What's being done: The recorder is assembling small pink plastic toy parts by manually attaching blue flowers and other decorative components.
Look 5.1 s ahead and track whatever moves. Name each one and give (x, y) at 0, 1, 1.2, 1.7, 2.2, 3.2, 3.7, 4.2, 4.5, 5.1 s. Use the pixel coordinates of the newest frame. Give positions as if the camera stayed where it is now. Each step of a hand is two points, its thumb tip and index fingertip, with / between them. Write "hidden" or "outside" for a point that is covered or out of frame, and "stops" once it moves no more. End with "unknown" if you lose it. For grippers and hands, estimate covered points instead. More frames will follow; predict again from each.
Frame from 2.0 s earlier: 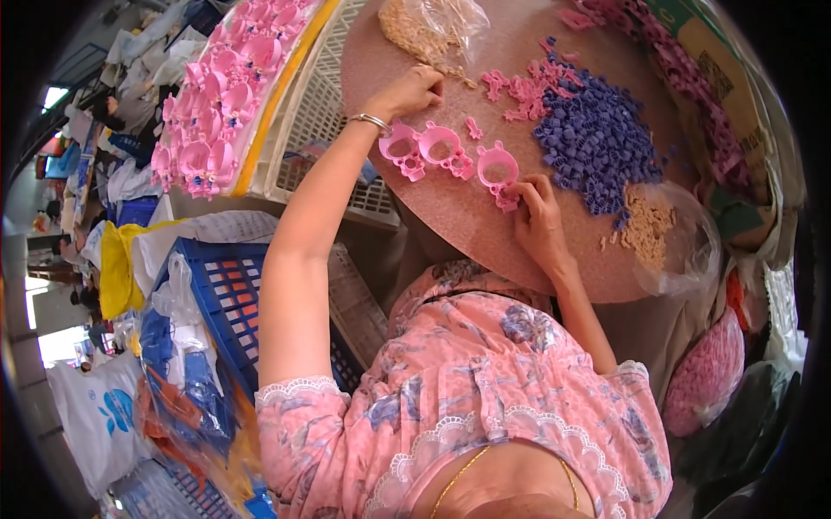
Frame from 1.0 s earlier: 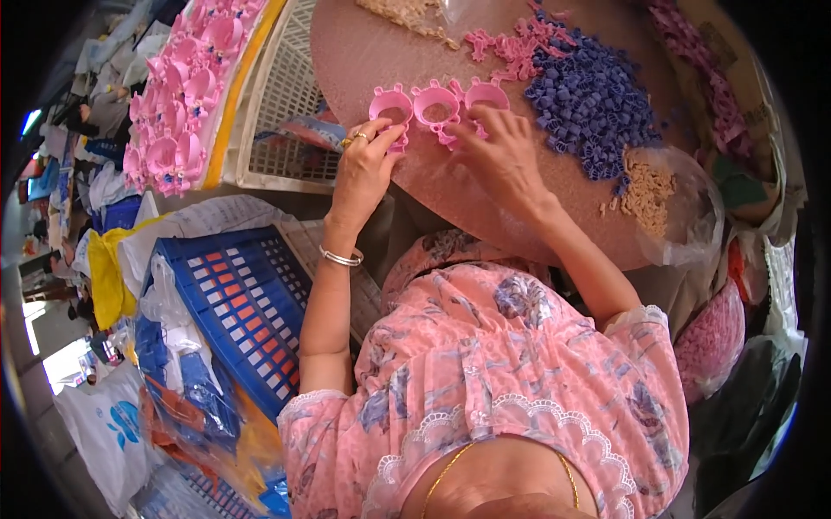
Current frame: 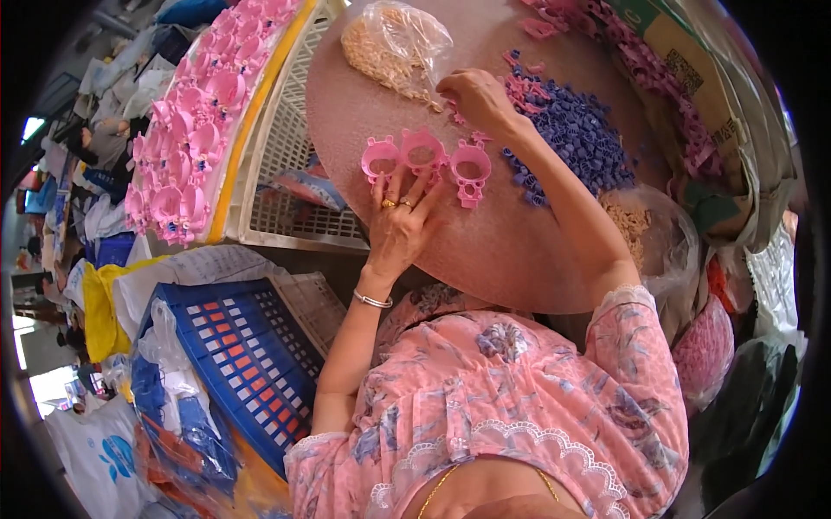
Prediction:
pink bear-shaped plastic ring frame: (380, 162) (367, 171) (370, 169) (370, 177) (372, 185) (379, 172) (373, 173) (373, 186) (372, 192) (373, 198)
small blue plastic flower: hidden hidden hidden hidden hidden hidden (526, 134) (407, 190) (409, 193) (412, 197)
left hand: (439, 219)/(441, 181) (392, 180)/(363, 170) (393, 180)/(364, 166) (405, 192)/(376, 181) (414, 199)/(387, 185) (398, 187)/(368, 185) (403, 189)/(370, 184) (418, 200)/(385, 187) (420, 203)/(390, 189) (429, 208)/(395, 193)
right hand: (444, 91)/(442, 87) (405, 167)/(401, 162) (406, 170)/(399, 164) (413, 173)/(400, 166) (416, 181)/(396, 178) (522, 147)/(525, 138) (518, 130)/(519, 126) (419, 193)/(409, 177) (421, 195)/(409, 180) (430, 188)/(415, 185)

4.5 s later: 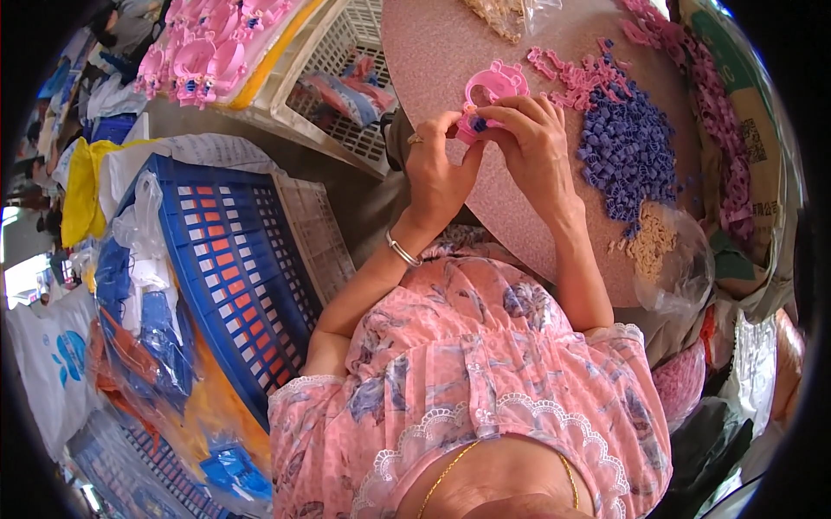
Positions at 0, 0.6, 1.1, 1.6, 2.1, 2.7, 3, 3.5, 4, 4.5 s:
pink bear-shaped plastic ring frame: (484, 97) (489, 101) (486, 104) (481, 106) (484, 104) (480, 101) (482, 105) (445, 105) (452, 111) (456, 110)
small blue plastic flower: (478, 123) (479, 129) (478, 128) (467, 125) (471, 124) (470, 126) (469, 129) (437, 126) (441, 129) (446, 128)
left hand: (480, 139)/(459, 112) (490, 146)/(463, 118) (484, 150)/(467, 122) (474, 144)/(450, 118) (477, 145)/(455, 120) (474, 145)/(453, 123) (474, 148)/(458, 128) (450, 139)/(419, 125) (455, 145)/(429, 123) (459, 143)/(433, 122)
right hand: (488, 131)/(483, 110) (500, 127)/(488, 118) (494, 112)/(501, 112) (515, 117)/(517, 105) (478, 131)/(485, 118) (484, 124)/(498, 123) (489, 134)/(489, 125) (563, 126)/(557, 102) (518, 146)/(523, 135) (512, 137)/(522, 127)

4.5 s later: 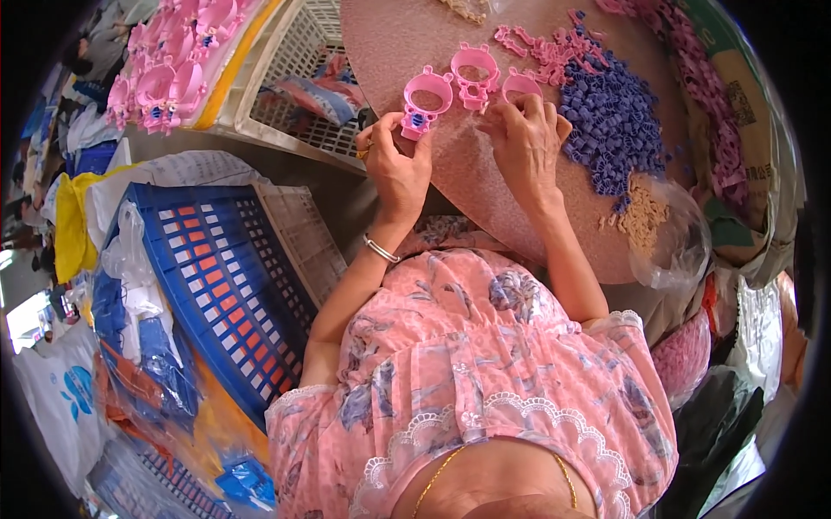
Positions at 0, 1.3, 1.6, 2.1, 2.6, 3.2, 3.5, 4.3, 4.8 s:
pink bear-shaped plastic ring frame: (426, 100) (438, 106) (460, 108) (466, 131) (462, 113) (414, 91) stops
small blue plastic flower: (418, 119) (425, 124) (447, 131) (460, 137) (449, 130) (405, 110) stops
small blue plastic flower: hidden hidden hidden hidden hidden hidden hidden (535, 112) (481, 88)
left hand: (433, 133)/(404, 115) (441, 139)/(415, 116) (456, 146)/(432, 119) (465, 152)/(448, 127) (457, 145)/(431, 126) (444, 127)/(407, 105) (486, 150)/(478, 129) (472, 136)/(468, 117) (465, 107)/(458, 104)
right hand: (488, 121)/(497, 110) (498, 116)/(499, 104) (470, 128)/(458, 116) (482, 127)/(466, 116) (532, 102)/(526, 90) (573, 148)/(579, 138) (517, 144)/(533, 129) (540, 125)/(545, 113) (490, 100)/(490, 90)

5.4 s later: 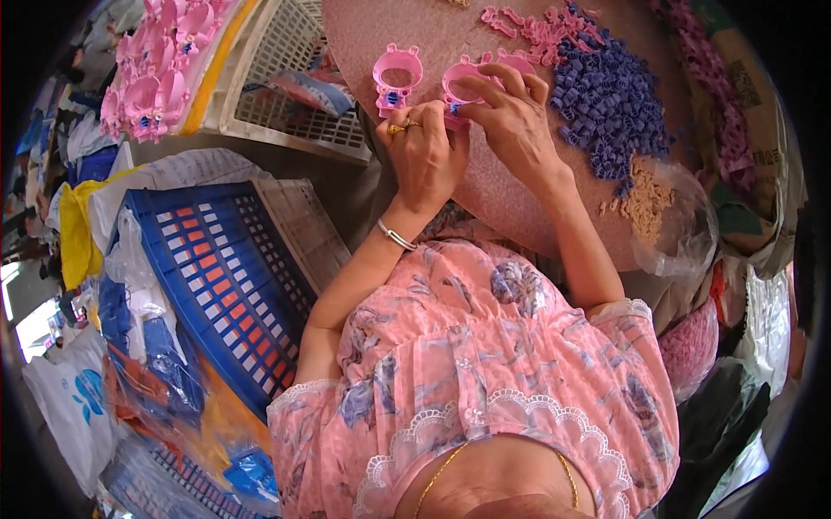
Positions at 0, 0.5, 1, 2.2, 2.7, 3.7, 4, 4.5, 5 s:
pink bear-shaped plastic ring frame: (462, 86) (461, 85) (469, 112) (473, 101) (476, 99) (462, 99) (445, 86) (450, 75) (450, 75)
pink bear-shaped plastic ring frame: (514, 64) (514, 64) (514, 64) (514, 64) (514, 64) (514, 64) (514, 64) (518, 79) (513, 113)
small blue plastic flower: (454, 109) (453, 106) (455, 119) (454, 120) (459, 124) (449, 122) (433, 104) (435, 91) (435, 91)
small blue plastic flower: hidden hidden hidden hidden hidden hidden hidden (564, 125) (505, 124)
left hand: (462, 125)/(445, 107) (464, 123)/(444, 106) (454, 134)/(439, 113) (462, 141)/(440, 113) (457, 143)/(443, 125) (460, 143)/(436, 124) (441, 123)/(423, 102) (522, 131)/(518, 105) (489, 151)/(482, 127)
right hand: (480, 117)/(462, 107) (469, 111)/(466, 100) (471, 109)/(470, 101) (492, 137)/(462, 125) (473, 136)/(471, 118) (511, 139)/(488, 111) (570, 131)/(569, 118) (568, 133)/(571, 127) (513, 134)/(514, 117)

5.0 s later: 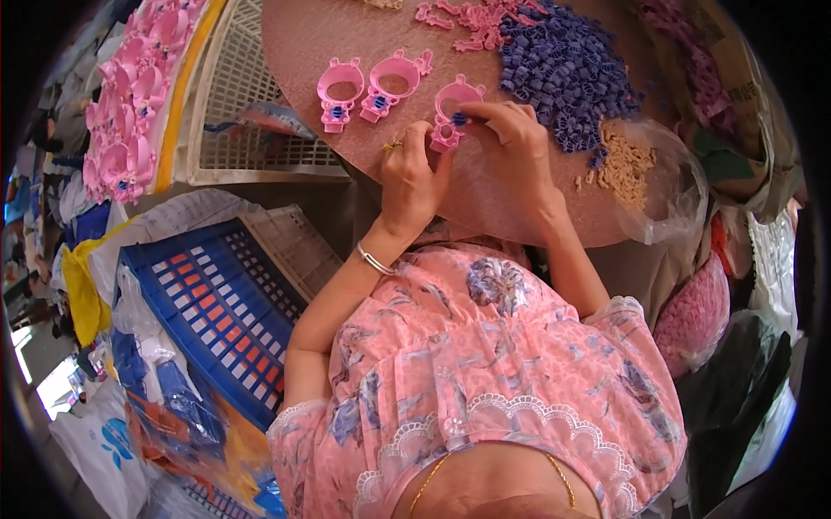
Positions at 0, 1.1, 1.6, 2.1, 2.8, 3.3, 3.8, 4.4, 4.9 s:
pink bear-shaped plastic ring frame: (456, 109) (462, 116) (452, 112) (440, 110) (447, 113) (457, 110) (460, 113) (466, 124) (440, 93)
small blue plastic flower: (458, 119) (455, 142) (448, 134) hidden hidden hidden hidden hidden hidden
small blue plastic flower: hidden hidden hidden hidden (499, 97) (454, 133) (448, 136) (439, 124) (431, 116)
left hand: (449, 150)/(436, 128) (459, 157)/(438, 120) (450, 153)/(429, 119) (448, 151)/(424, 117) (446, 147)/(427, 118) (449, 148)/(432, 119) (446, 156)/(433, 126) (446, 167)/(440, 142) (424, 139)/(415, 115)
right hand: (469, 128)/(465, 111) (477, 135)/(455, 125) (462, 136)/(454, 124) (471, 142)/(456, 125) (515, 109)/(511, 89) (463, 137)/(463, 114) (456, 146)/(464, 124) (450, 134)/(486, 77) (598, 105)/(629, 88)

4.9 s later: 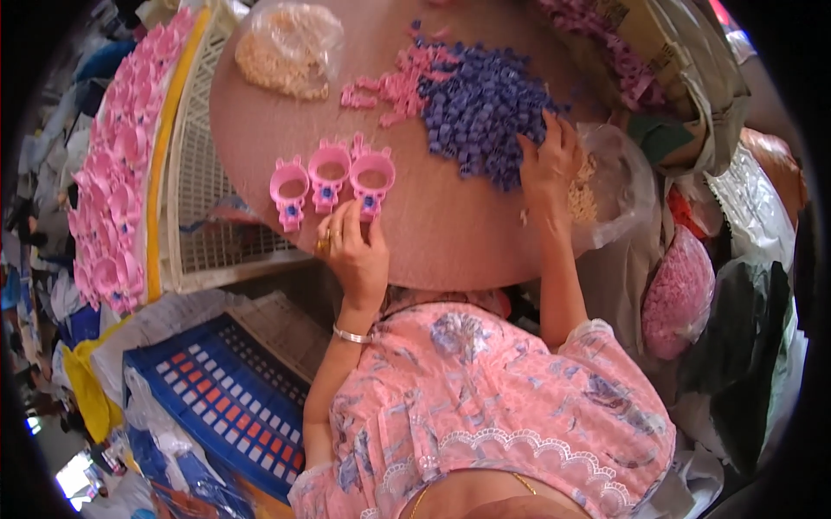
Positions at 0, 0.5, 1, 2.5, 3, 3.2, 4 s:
pink bear-shaped plastic ring frame: hidden hidden hidden (404, 111) (395, 210) stops
pink bear-shaped plastic ring frame: hidden hidden hidden (513, 171) (483, 234) (453, 238) (463, 222)
pink bear-shaped plastic ring frame: hidden hidden hidden (465, 103) (474, 186) (486, 187) (493, 241)
left hand: (373, 219)/(359, 200) (372, 232)/(357, 210) (381, 234)/(366, 219) (383, 222)/(359, 200) (408, 246)/(404, 228) (421, 247)/(416, 232) (440, 236)/(449, 226)
right hand: (522, 137)/(546, 111) (534, 44)/(559, 17) (540, 23)/(560, 2) (470, 125)/(451, 103) (465, 203)/(441, 176) (458, 199)/(468, 157) (494, 250)/(477, 223)

